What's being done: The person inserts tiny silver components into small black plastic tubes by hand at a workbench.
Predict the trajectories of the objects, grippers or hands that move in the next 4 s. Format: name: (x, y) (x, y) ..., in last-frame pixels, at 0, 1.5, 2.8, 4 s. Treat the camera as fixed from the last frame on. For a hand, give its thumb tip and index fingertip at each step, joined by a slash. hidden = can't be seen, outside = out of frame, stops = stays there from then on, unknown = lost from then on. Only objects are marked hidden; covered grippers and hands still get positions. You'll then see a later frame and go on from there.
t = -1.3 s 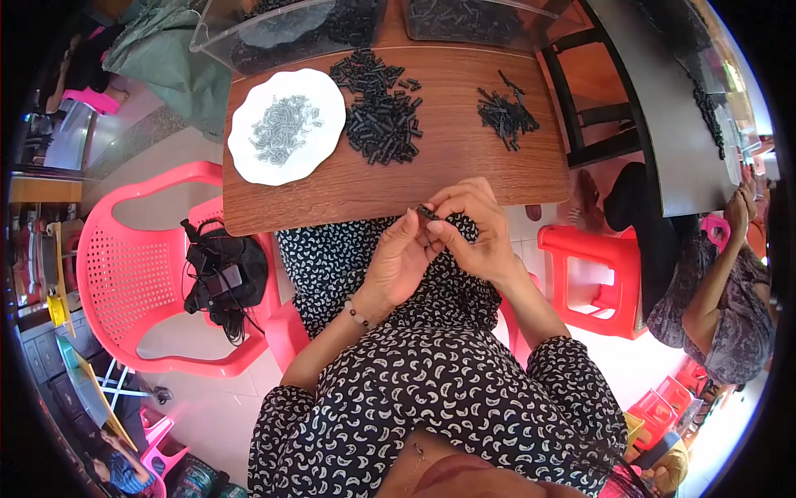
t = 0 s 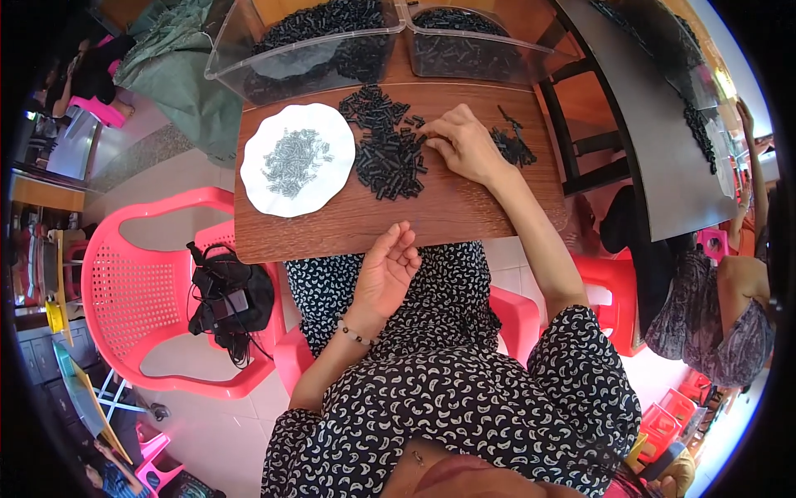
small black plastic tube: (420, 134) (404, 229) hidden (371, 225)
left hand: (393, 231)/(403, 227) (403, 240)/(399, 220) (383, 232)/(393, 221) (357, 227)/(376, 222)
right hand: (435, 143)/(429, 132) (416, 233)/(415, 221) (372, 236)/(363, 227) (352, 189)/(353, 188)

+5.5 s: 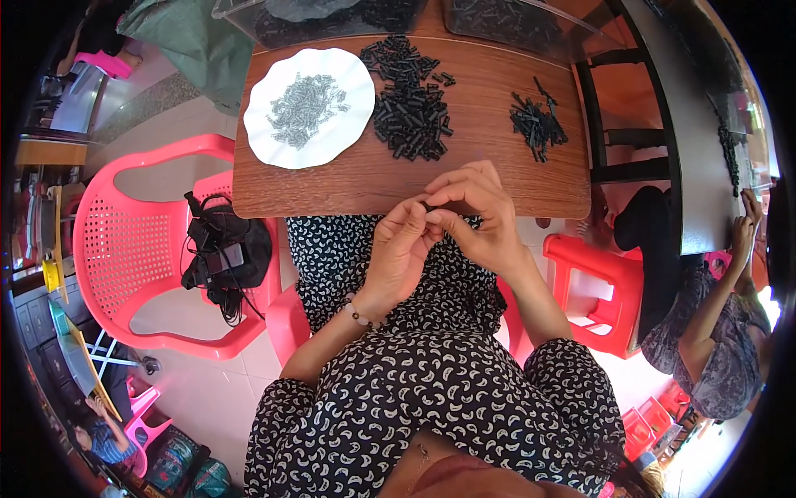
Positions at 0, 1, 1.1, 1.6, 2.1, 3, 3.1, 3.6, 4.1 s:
small black plastic tube: (428, 207) (434, 209) (435, 208) (412, 192) (417, 195) (418, 194) (422, 196) (427, 202) (428, 214)
small black plastic insert: hidden hidden hidden hidden (448, 82) (436, 210) (434, 209) (437, 212) (436, 223)
left hand: (413, 206)/(435, 198) (420, 207)/(440, 203) (419, 206)/(439, 202) (399, 191)/(415, 188) (403, 193)/(421, 191) (406, 195)/(421, 187) (407, 197)/(423, 190) (412, 202)/(428, 197) (416, 214)/(432, 209)
right hand: (435, 216)/(437, 202) (443, 221)/(451, 207) (444, 220)/(450, 206) (475, 103)/(472, 94) (462, 86)/(461, 79) (445, 217)/(447, 207) (443, 218)/(445, 208) (446, 220)/(449, 212) (443, 228)/(450, 223)

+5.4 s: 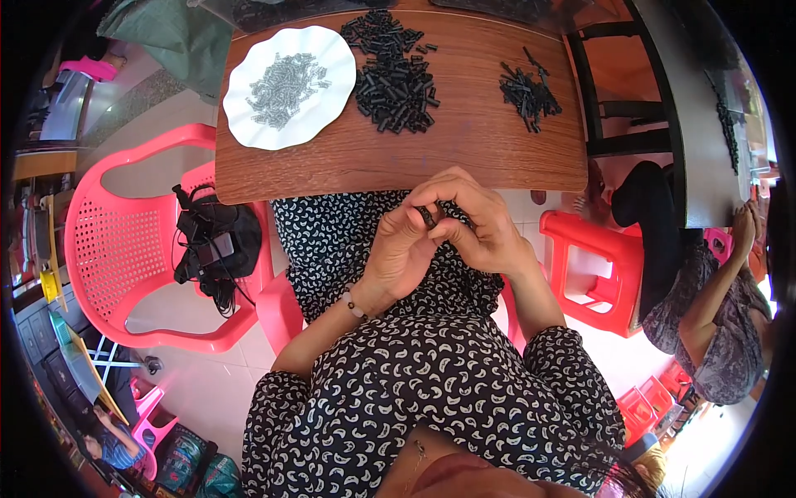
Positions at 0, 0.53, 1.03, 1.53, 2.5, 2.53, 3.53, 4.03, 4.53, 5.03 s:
small black plastic tube: hidden hidden hidden hidden hidden hidden hidden hidden (434, 104) (435, 131)
left hand: (410, 214)/(430, 212) (409, 208)/(429, 207) (414, 218)/(434, 216) (420, 222)/(437, 220) (411, 212)/(431, 199) (412, 212)/(432, 199) (371, 159)/(388, 146) (383, 161)/(401, 150) (386, 162)/(404, 152) (401, 160)/(412, 144)
right hand: (426, 232)/(421, 201) (427, 231)/(416, 198) (430, 232)/(419, 205) (433, 233)/(424, 207) (435, 230)/(443, 193) (435, 229)/(444, 195) outside outside (445, 113)/(450, 102) (450, 139)/(455, 127)

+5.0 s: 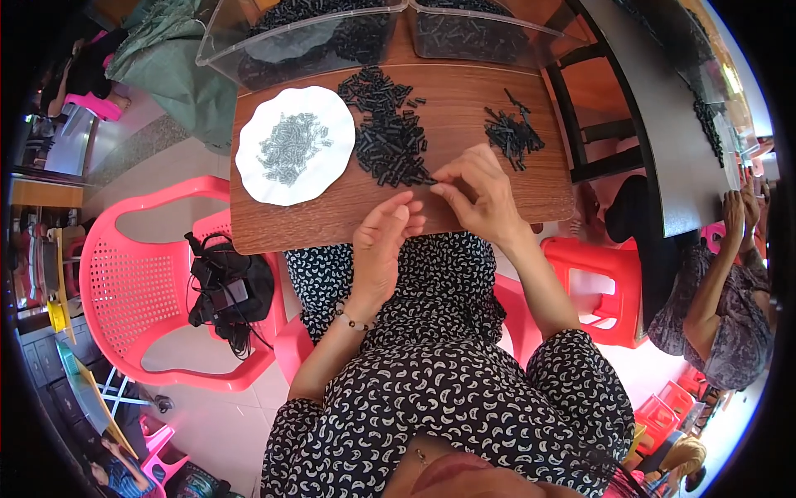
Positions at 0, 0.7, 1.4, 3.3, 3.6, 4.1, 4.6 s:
small black plastic tube: (429, 182) (376, 205) (377, 210) (380, 210) (381, 210) (357, 202) (358, 185)
tiny silver spring: hidden hidden hidden hidden (310, 154) (333, 145) (360, 177)
left hand: (401, 210)/(410, 194) (366, 208)/(376, 197) (366, 211)/(377, 199) (370, 211)/(381, 200) (371, 210)/(382, 200) (347, 206)/(357, 194) (349, 190)/(352, 173)
right hand: (443, 187)/(446, 177) (370, 157)/(364, 148) (328, 143)/(331, 140) (321, 151)/(317, 147) (321, 149)/(320, 149) (335, 141)/(339, 150) (364, 174)/(365, 184)

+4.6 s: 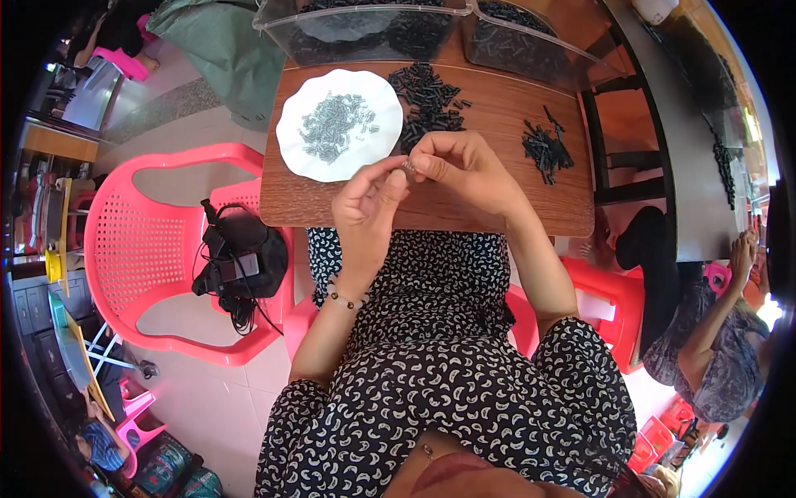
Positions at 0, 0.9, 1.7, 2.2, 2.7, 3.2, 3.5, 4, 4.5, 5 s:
small black plastic tube: (405, 172) hidden (411, 170) (423, 187) (431, 198) (436, 209) (453, 204) (456, 218) (443, 219) (439, 219)
tiny silver spring: (409, 164) (350, 109) (417, 174) (434, 179) hidden hidden hidden hidden hidden hidden
left hand: (396, 175)/(400, 160) (343, 118)/(348, 121) (400, 167)/(410, 158) (416, 183)/(429, 165) (421, 187)/(436, 164) (429, 193)/(447, 174) (435, 205)/(458, 207) (442, 215)/(457, 220) (431, 216)/(445, 215) (428, 214)/(444, 215)
right hand: (414, 162)/(412, 172) (359, 108)/(361, 105) (431, 182)/(436, 173) (457, 183)/(458, 174) (458, 191)/(456, 183) (452, 215)/(452, 202) (463, 214)/(470, 203) (470, 226)/(472, 216) (485, 174)/(488, 165) (471, 152)/(474, 142)

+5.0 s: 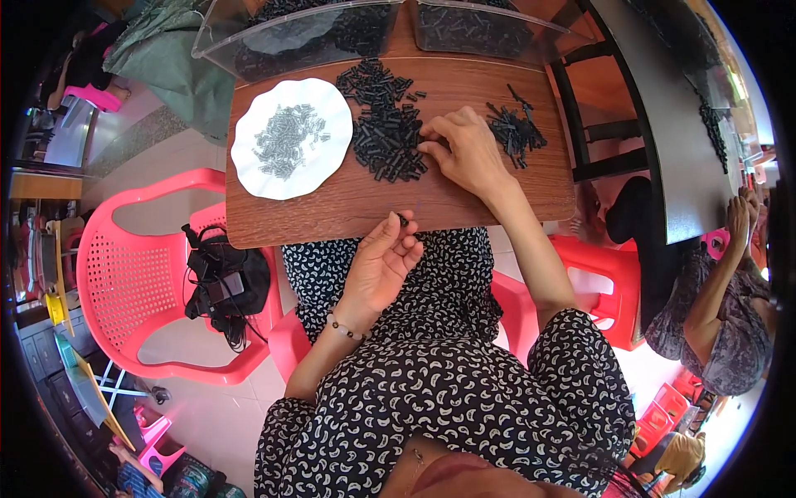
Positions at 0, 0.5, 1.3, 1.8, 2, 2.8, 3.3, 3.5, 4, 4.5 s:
small black plastic tube: (402, 220) (400, 211) (413, 217) (417, 223) (416, 223) (418, 235) (417, 243) (419, 244) stops
small black plastic insert: (420, 142) (429, 165) (430, 226) (429, 230) (427, 231) (427, 243) (426, 253) stops
left hand: (389, 218)/(407, 216) (388, 214)/(405, 206) (401, 221)/(418, 211) (406, 225)/(422, 217) (405, 226)/(421, 218) (418, 239)/(427, 231) (409, 246)/(427, 243) (408, 249)/(425, 245) stops
right hand: (430, 145)/(432, 135) (439, 173)/(437, 164) (439, 236)/(439, 230) (436, 238)/(437, 232) (432, 241)/(437, 235) (430, 250)/(437, 247) (434, 250)/(434, 225) (429, 258)/(419, 222) (438, 257)/(417, 236) (430, 258)/(415, 237)

